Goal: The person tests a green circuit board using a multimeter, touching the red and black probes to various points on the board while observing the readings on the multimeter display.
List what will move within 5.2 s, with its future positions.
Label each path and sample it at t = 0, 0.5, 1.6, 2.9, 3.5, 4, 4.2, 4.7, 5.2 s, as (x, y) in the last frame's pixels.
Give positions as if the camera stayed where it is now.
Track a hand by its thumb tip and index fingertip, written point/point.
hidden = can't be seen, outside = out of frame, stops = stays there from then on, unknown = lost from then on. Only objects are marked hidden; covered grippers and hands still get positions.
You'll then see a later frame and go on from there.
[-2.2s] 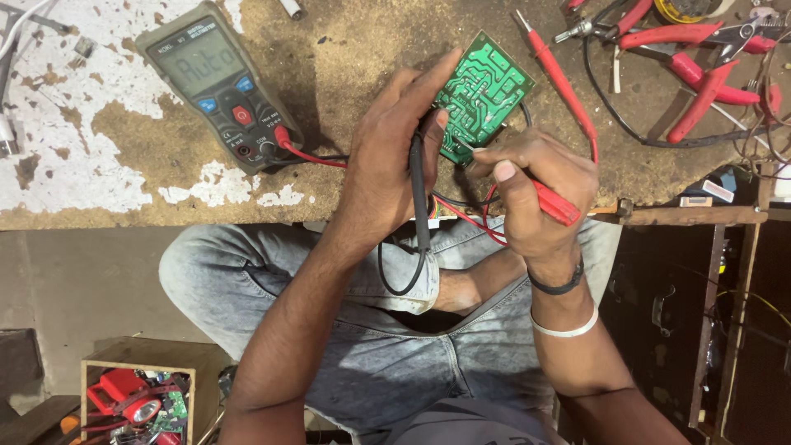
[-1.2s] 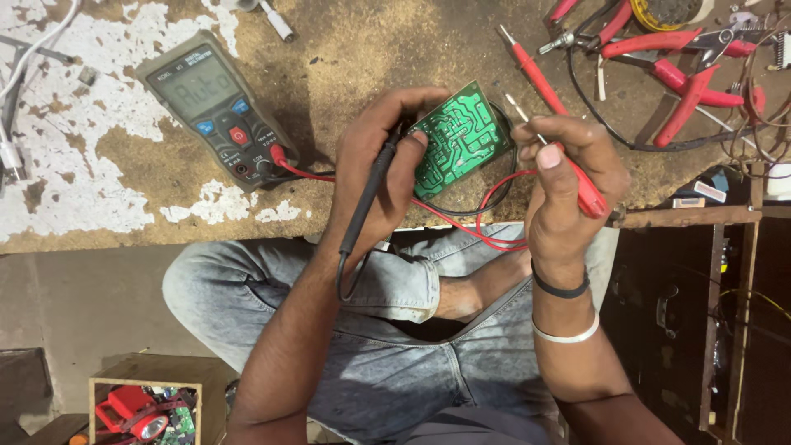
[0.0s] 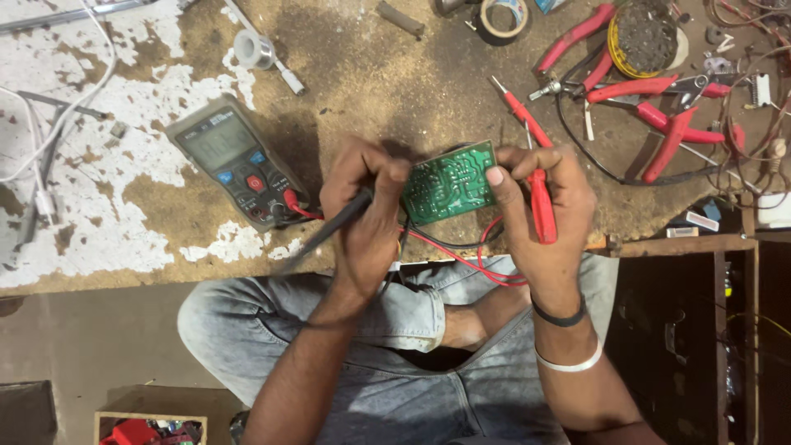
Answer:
black multimeter probe: (334, 225) (317, 228) (367, 199) (381, 188) (373, 185) (377, 184) (371, 188) stops
red-handled screwdriver: (539, 192) (543, 189) (543, 189) (549, 192) (547, 204) (531, 211) (534, 208) (533, 215) (529, 218)
left hand: (406, 158)/(387, 192) (351, 173)/(370, 178) (409, 175)/(403, 143) (435, 187)/(431, 170) (432, 186)/(424, 172) (431, 180)/(423, 167) (427, 182)/(419, 168) (423, 184)/(417, 172) (425, 189)/(417, 175)
right hand: (492, 174)/(518, 177) (496, 168)/(522, 171) (496, 166)/(522, 169) (596, 187)/(520, 140) (574, 179)/(519, 151) (538, 184)/(501, 166) (517, 179)/(501, 167) (518, 195)/(493, 187) (513, 200)/(491, 188)

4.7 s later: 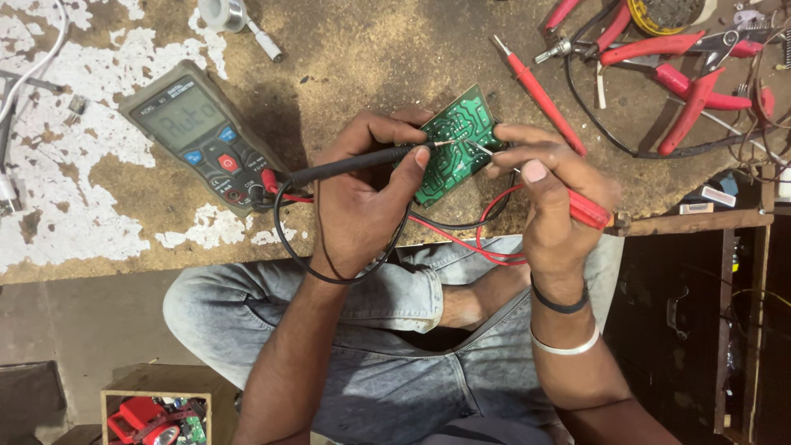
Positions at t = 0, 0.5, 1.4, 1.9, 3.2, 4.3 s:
green circuit board: (452, 143) (452, 150) (450, 157) (461, 150) (447, 157) (443, 160)
black multimeter probe: (361, 162) (362, 164) (354, 165) (366, 155) (393, 167) (387, 167)
red-handled screwdriver: (550, 190) (546, 194) (549, 194) (561, 191) (554, 201) (532, 196)
left hand: (425, 155)/(418, 141) (427, 160)/(418, 145) (422, 166)/(412, 150) (426, 155)/(418, 145) (447, 161)/(437, 145) (443, 156)/(432, 143)
right hand: (533, 167)/(505, 158) (528, 174)/(503, 159) (532, 177)/(505, 167) (548, 179)/(510, 161) (528, 183)/(501, 173) (507, 174)/(494, 165)

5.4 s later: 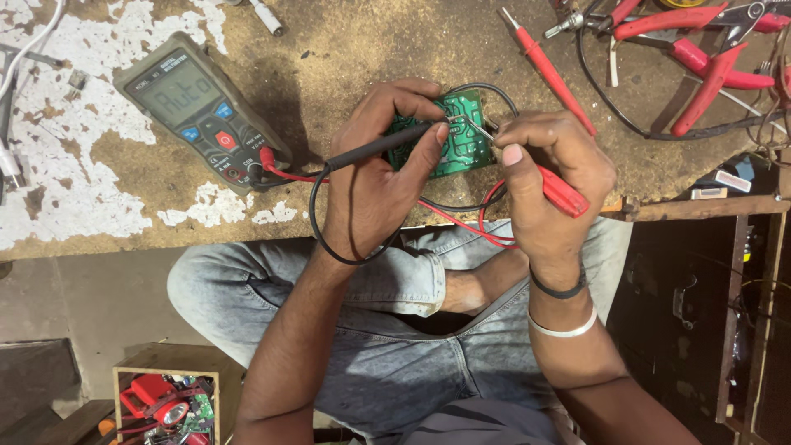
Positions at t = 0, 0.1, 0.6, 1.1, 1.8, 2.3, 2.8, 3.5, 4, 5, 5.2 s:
red-handled screwdriver: (534, 173) (534, 172) (533, 174) (531, 175) (551, 169) (565, 140) (547, 172) (521, 196) (517, 194) (519, 200) (509, 200)
right hand: (507, 144)/(506, 148) (507, 142)/(506, 147) (506, 144)/(505, 146) (504, 146)/(504, 151) (543, 128)/(549, 108) (557, 126)/(561, 109) (521, 169)/(538, 133) (499, 193)/(493, 164) (494, 191)/(490, 161) (496, 193)/(492, 169) (489, 191)/(486, 169)

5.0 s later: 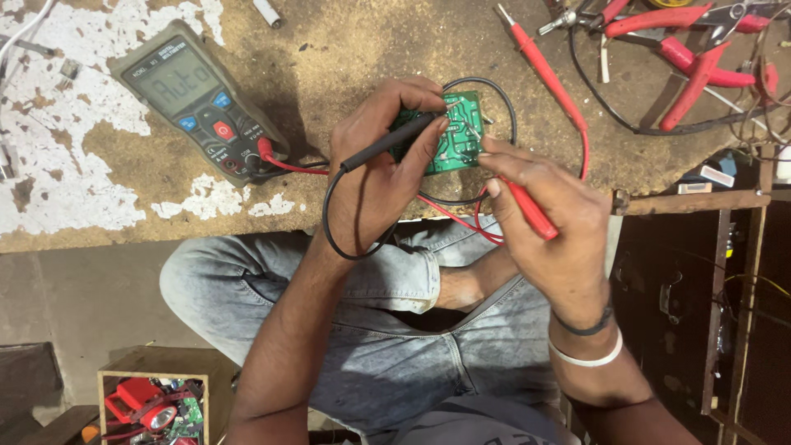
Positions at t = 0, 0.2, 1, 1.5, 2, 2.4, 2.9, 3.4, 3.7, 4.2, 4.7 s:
red-handled screwdriver: (515, 189) (506, 189) (521, 192) (518, 192) (518, 191) (518, 189) (520, 189) (516, 188) (511, 172) stops

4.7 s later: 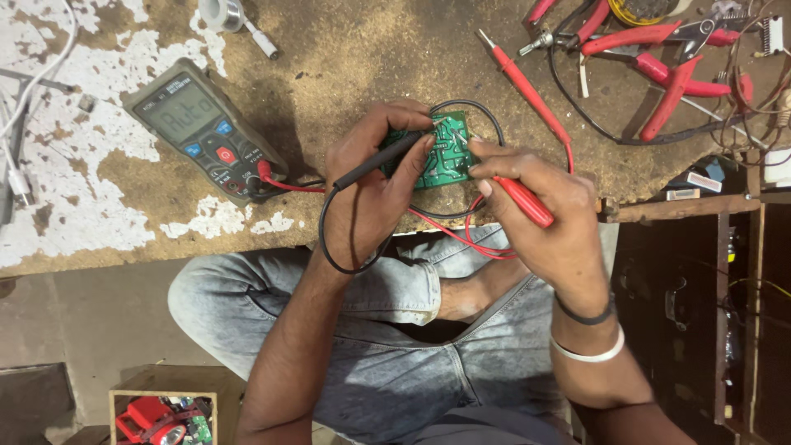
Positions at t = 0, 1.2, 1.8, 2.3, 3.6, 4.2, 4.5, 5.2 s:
green circuit board: (429, 151) (434, 157) (434, 158) (436, 159) (433, 161) (443, 150) stops
red-handled screwdriver: (504, 183) (511, 199) (510, 198) (511, 197) (522, 211) (522, 202) stops
left hand: (431, 140)/(423, 123) (430, 139)/(424, 122) (430, 141)/(424, 124) (431, 137)/(425, 120) (431, 141)/(425, 124) (433, 131)/(429, 112) (441, 126)/(438, 106) (442, 131)/(437, 113)
right hand: (488, 188)/(479, 174) (491, 202)/(486, 185) (490, 199)/(483, 182) (488, 198)/(483, 183) (500, 210)/(494, 195) (502, 206)/(495, 186) stops

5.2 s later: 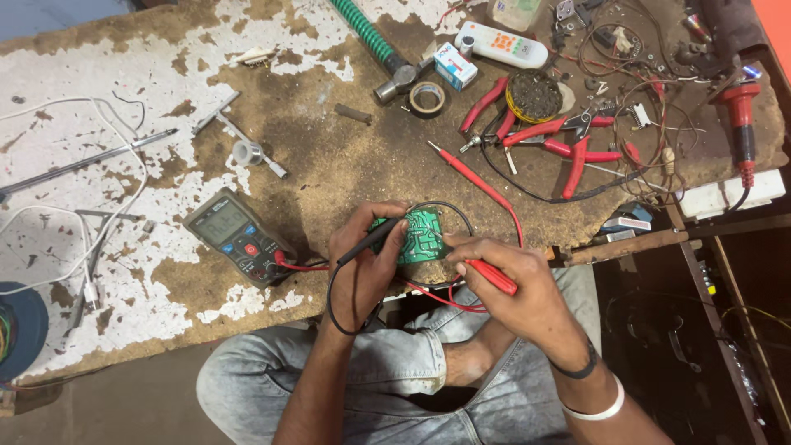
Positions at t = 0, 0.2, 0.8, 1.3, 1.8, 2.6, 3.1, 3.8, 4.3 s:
black multimeter probe: (370, 240) (369, 240) (368, 241) (369, 242) (369, 242) (369, 244) (371, 244) (386, 256) (386, 257)

